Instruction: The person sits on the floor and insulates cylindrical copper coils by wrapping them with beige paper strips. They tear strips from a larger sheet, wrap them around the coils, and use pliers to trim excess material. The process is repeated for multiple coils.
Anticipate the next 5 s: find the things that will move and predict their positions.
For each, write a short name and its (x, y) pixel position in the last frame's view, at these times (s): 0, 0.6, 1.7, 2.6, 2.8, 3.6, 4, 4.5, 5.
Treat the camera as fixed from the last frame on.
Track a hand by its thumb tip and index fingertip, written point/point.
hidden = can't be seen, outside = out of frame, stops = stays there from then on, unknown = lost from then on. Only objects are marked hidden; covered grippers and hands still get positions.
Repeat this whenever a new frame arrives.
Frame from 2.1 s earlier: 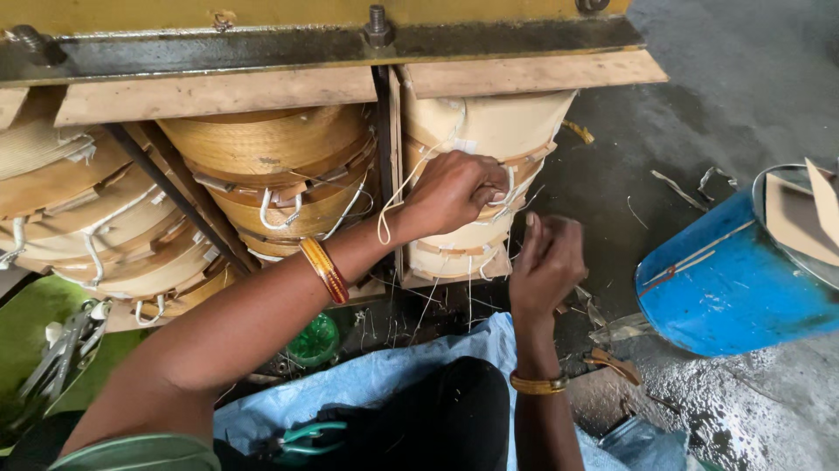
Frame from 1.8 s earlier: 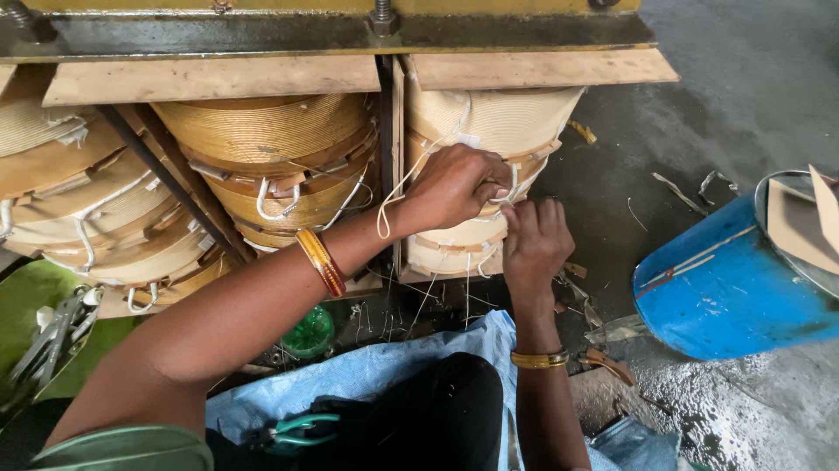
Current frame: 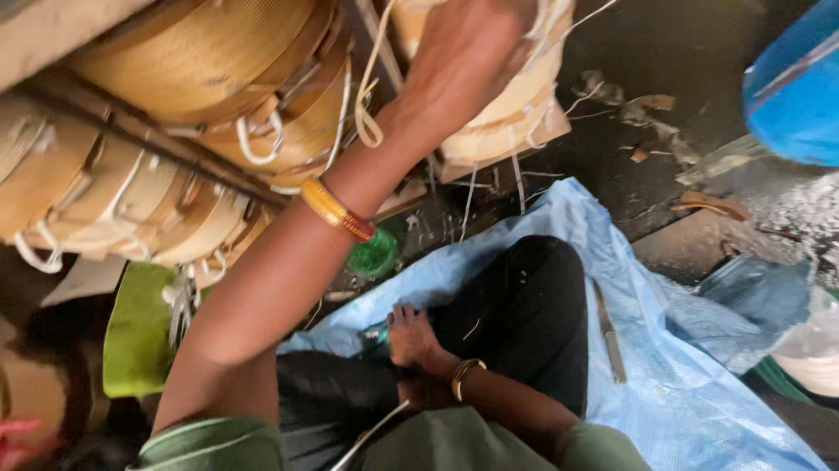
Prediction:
green-handled cutting pliers: (378, 335) (526, 124) (492, 224) hidden hidden hidden hidden (415, 313) (415, 313)
long beige paper sheet: hidden hidden hidden hidden hidden hidden outside (114, 372) (240, 440)
left hand: (534, 36)/(518, 20) (530, 19)/(513, 5) (508, 12)/outside outside (561, 116)/(600, 27) outside unknown
right hand: (384, 338)/(387, 311) (492, 141)/(489, 110) (475, 235)/(475, 237) (416, 253)/(398, 243) (405, 229)/(386, 222) (430, 264)/(411, 255) (430, 258)/(410, 249) (505, 310)/(426, 271) (344, 454)/(336, 369)

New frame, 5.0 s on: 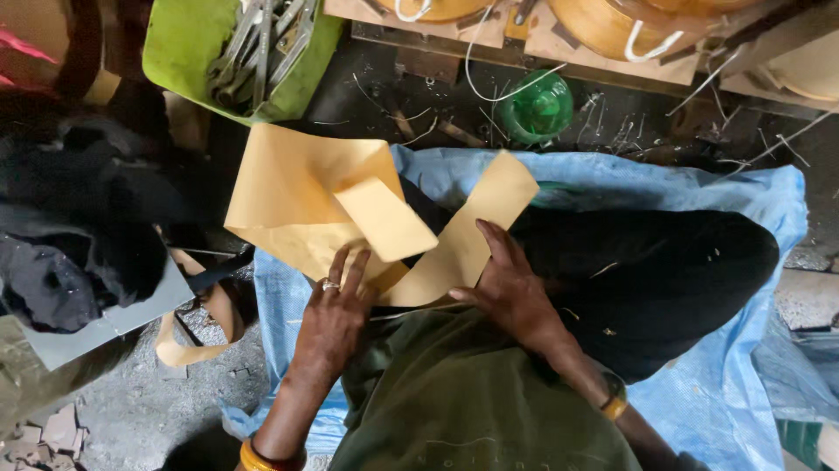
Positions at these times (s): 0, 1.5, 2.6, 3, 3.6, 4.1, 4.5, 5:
long beige paper sheet: (354, 222) (378, 210) stops
left hand: (353, 307)/(362, 286) (523, 267)/(498, 255) (615, 259)/(614, 245) (609, 247)/(630, 253) (614, 266)/(620, 260) (616, 264)/(612, 259) (603, 277)/(627, 278) (601, 293)/(614, 293)
right hand: (463, 291)/(493, 214) (664, 289)/(667, 282) (728, 325)/(722, 319) (720, 335)/(718, 326) (704, 333)/(715, 322) (704, 335)/(701, 331) (720, 342)/(714, 335) (712, 316)/(717, 307)

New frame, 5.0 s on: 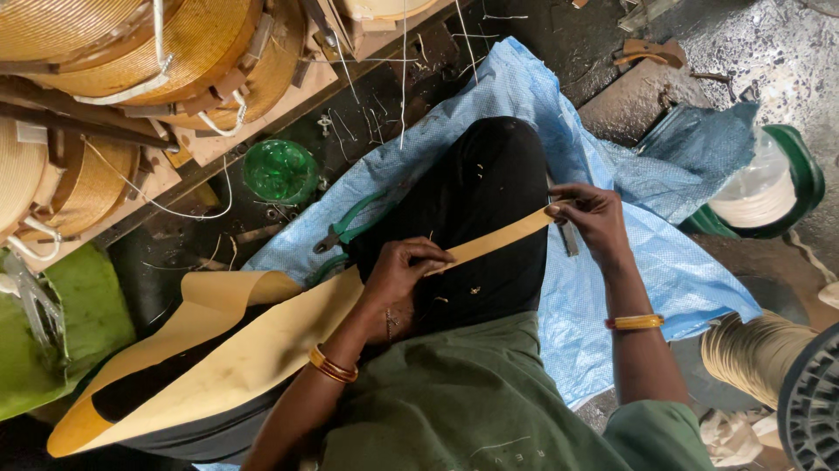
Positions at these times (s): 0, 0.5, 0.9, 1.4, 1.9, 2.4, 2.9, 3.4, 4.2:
narrow folded beige paper strip: (493, 241) (495, 237) (259, 291) (160, 354) outside (211, 355) (265, 329) (290, 181) (259, 178)
left hand: (446, 263)/(455, 254) (441, 263)/(448, 258) (229, 351)/(235, 334) (195, 397)/(184, 381) outside (145, 268)/(142, 243) (215, 234)/(225, 207) (219, 142)/(166, 103) (201, 115)/(176, 101)
right hand: (549, 203)/(548, 191) (550, 191)/(548, 186) (333, 202)/(312, 171) (308, 196)/(272, 176) (290, 203)/(255, 181) (202, 274)/(149, 274) (289, 223)/(253, 228) (277, 111)/(276, 107) (218, 119)/(209, 95)

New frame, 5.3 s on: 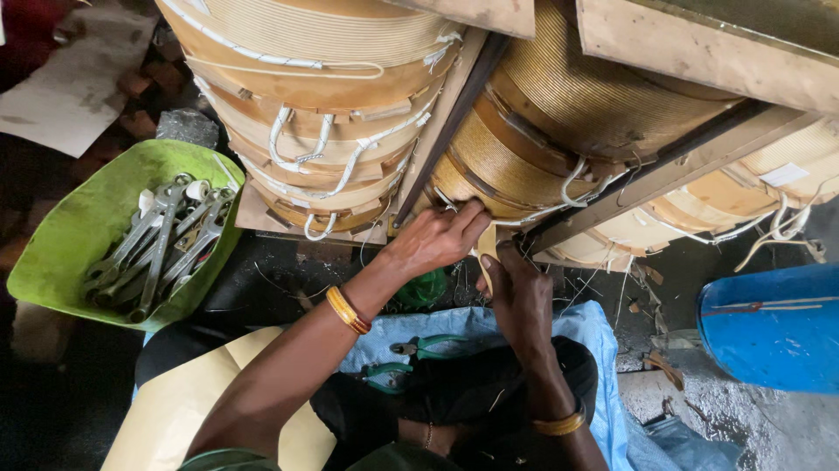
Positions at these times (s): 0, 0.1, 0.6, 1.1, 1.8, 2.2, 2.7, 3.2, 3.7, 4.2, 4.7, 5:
narrow folded beige paper strip: (486, 255) (489, 252) (541, 252) (498, 201) (495, 227) (505, 262) (540, 235) (500, 167) (484, 188) (482, 212) (499, 257) (510, 254)
right hand: (486, 259)/(488, 257) (489, 249)/(489, 259) (523, 232)/(518, 223) (498, 234)/(497, 223) (478, 254)/(500, 246) (518, 288)/(520, 290) (527, 242)/(520, 223) (494, 219)/(495, 209) (482, 229)/(496, 216) (477, 237)/(491, 216) (496, 273)/(499, 273) (512, 254)/(506, 262)

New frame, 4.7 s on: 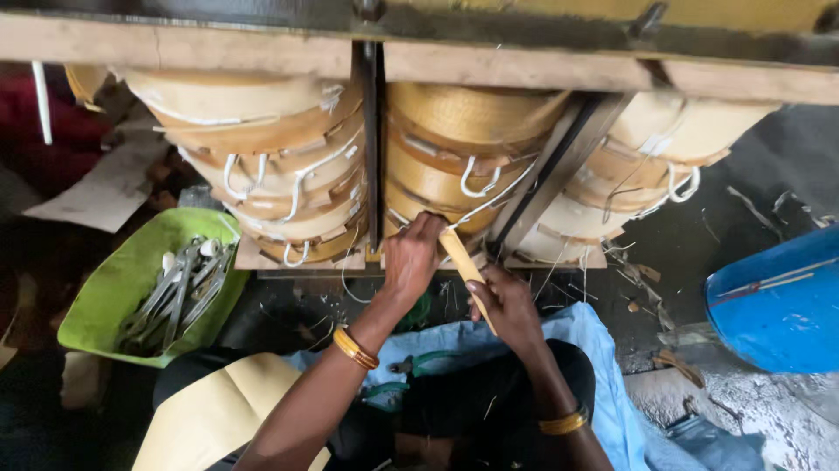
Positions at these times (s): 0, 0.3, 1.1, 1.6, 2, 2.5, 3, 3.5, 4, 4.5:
narrow folded beige paper strip: (465, 268) (469, 263) (450, 187) (434, 199) (467, 251) (472, 240) (473, 205) (456, 219) (466, 236) (473, 252)
left hand: (433, 237)/(441, 224) (428, 243)/(442, 225) (435, 230)/(437, 215) (447, 230)/(450, 223) (442, 234)/(444, 222) (443, 236)/(441, 227) (444, 224)/(434, 221) (450, 232)/(450, 217) (452, 228)/(453, 220) (443, 238)/(446, 224)
right hand: (464, 283)/(469, 284) (466, 261)/(465, 270) (454, 225)/(456, 220) (453, 245)/(459, 222) (468, 264)/(476, 257) (474, 216)/(456, 234) (457, 220)/(459, 218) (461, 234)/(462, 212) (462, 244)/(471, 232) (472, 241)/(468, 256)

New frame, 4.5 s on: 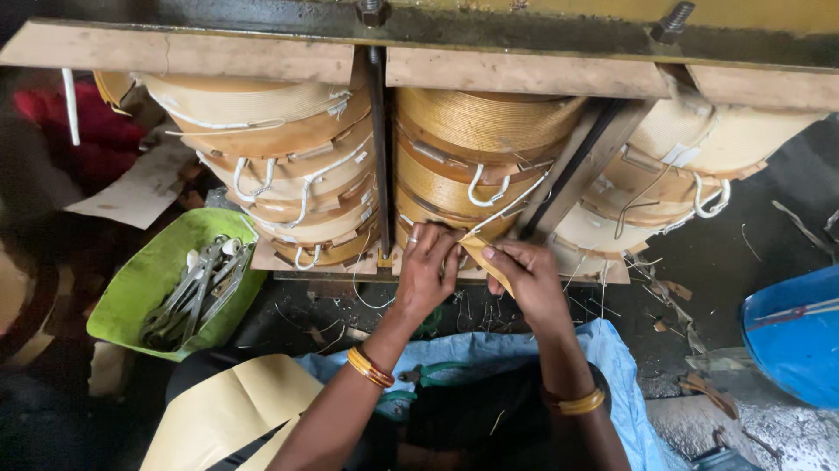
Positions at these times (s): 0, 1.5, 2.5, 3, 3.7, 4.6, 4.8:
narrow folded beige paper strip: (486, 262) (477, 226) (488, 246) (476, 214) hidden (495, 253) (499, 249)
left hand: (456, 246)/(459, 233) (470, 239)/(475, 229) (466, 244)/(464, 236) (468, 233)/(460, 231) (479, 242)/(479, 231) stops
right hand: (485, 251)/(481, 266) (480, 251)/(485, 232) (491, 228)/(477, 244) (480, 228)/(483, 225) (492, 249)/(491, 225) (497, 259)/(493, 262) (506, 255)/(500, 266)

